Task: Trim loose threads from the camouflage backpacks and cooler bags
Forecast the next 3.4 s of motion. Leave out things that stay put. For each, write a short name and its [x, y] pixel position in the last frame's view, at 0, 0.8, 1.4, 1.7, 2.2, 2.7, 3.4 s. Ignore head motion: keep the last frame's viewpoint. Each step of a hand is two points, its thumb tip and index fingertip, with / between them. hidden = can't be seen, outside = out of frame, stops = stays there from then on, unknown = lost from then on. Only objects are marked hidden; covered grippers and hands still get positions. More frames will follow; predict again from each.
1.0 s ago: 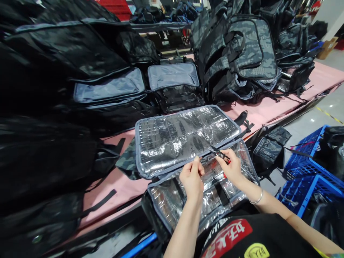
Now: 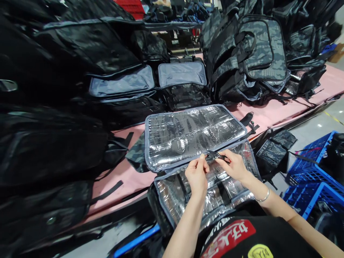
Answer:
thread snips with red ribbon: [217, 156] [218, 153] [217, 144] [218, 147] [220, 147] [196, 152] [206, 138]
left hand: [203, 155]/[205, 165] [202, 152]/[204, 162] [179, 157]/[183, 156] [151, 162]/[152, 169] [154, 165]/[156, 169] [164, 165]/[167, 171] [160, 161]/[159, 160]
right hand: [218, 160]/[217, 157] [218, 156]/[218, 155] [220, 142]/[213, 142] [222, 144]/[214, 145] [224, 144]/[215, 145] [201, 149]/[193, 151] [201, 140]/[201, 143]

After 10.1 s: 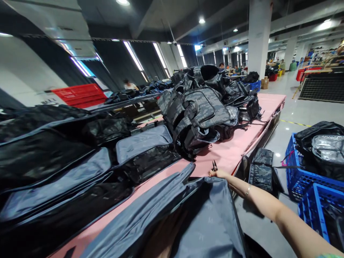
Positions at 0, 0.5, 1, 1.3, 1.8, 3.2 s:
camouflage cooler backpack: [177, 219] [164, 231] [157, 257] [154, 254] [152, 253] [153, 250]
thread snips with red ribbon: [214, 167] [252, 221] [241, 167] [202, 166] [201, 157] [204, 156]
left hand: [169, 234]/[187, 216] [167, 226]/[182, 209] [179, 216]/[191, 203] [180, 192]/[185, 183] [192, 181]/[192, 178] [195, 177]/[195, 174]
right hand: [208, 175]/[213, 177] [243, 222]/[248, 226] [230, 172]/[227, 174] [198, 172]/[201, 172] [194, 170]/[202, 168] [207, 156]/[206, 154]

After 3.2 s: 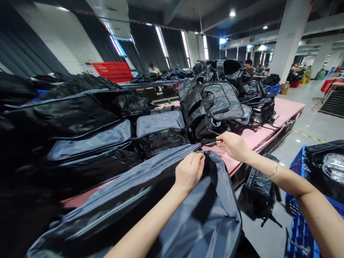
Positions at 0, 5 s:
camouflage cooler backpack: [161, 208] [132, 183]
thread snips with red ribbon: [215, 143] [221, 180]
left hand: [203, 159]/[204, 157] [97, 234]/[83, 244]
right hand: [218, 143]/[217, 142] [217, 175]/[216, 179]

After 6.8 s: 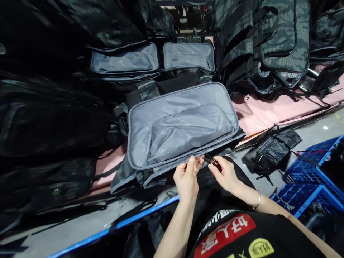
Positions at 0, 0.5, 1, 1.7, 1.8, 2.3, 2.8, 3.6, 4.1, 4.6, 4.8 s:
thread snips with red ribbon: [213, 161] [210, 160] [212, 158] [210, 155] [210, 155] [212, 154] [208, 157] [209, 155] [213, 153] [221, 145] [221, 146]
left hand: [196, 156]/[195, 163] [195, 157]/[193, 165] [197, 156]/[197, 163] [195, 155]/[197, 159] [195, 155]/[197, 159] [196, 154]/[199, 155] [197, 156]/[198, 157] [197, 157]/[198, 158] [193, 156]/[196, 157] stops
right hand: [211, 166]/[211, 166] [208, 163]/[208, 162] [210, 161]/[209, 161] [208, 159]/[208, 157] [208, 159]/[209, 156] [211, 156]/[211, 155] [208, 161]/[209, 160] [209, 160]/[211, 160] [215, 156]/[213, 158] [210, 147]/[219, 156] [213, 148]/[220, 157]

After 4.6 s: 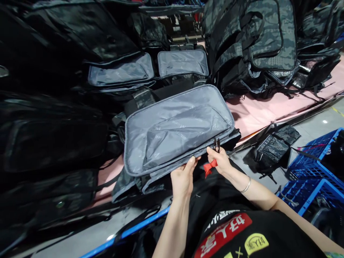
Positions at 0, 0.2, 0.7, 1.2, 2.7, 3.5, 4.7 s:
thread snips with red ribbon: [217, 146] [218, 147] [217, 140] [216, 146] [200, 148] [203, 143] [205, 146]
left hand: [196, 158]/[193, 156] [195, 159]/[193, 158] [195, 163]/[194, 156] [183, 144]/[187, 146] [183, 141]/[185, 145] [183, 140]/[184, 145] [184, 147]/[187, 146]
right hand: [207, 148]/[216, 157] [209, 149]/[217, 157] [209, 144]/[210, 152] [205, 145]/[206, 143] [201, 152]/[201, 148] [203, 147]/[201, 145] [205, 150]/[202, 148]

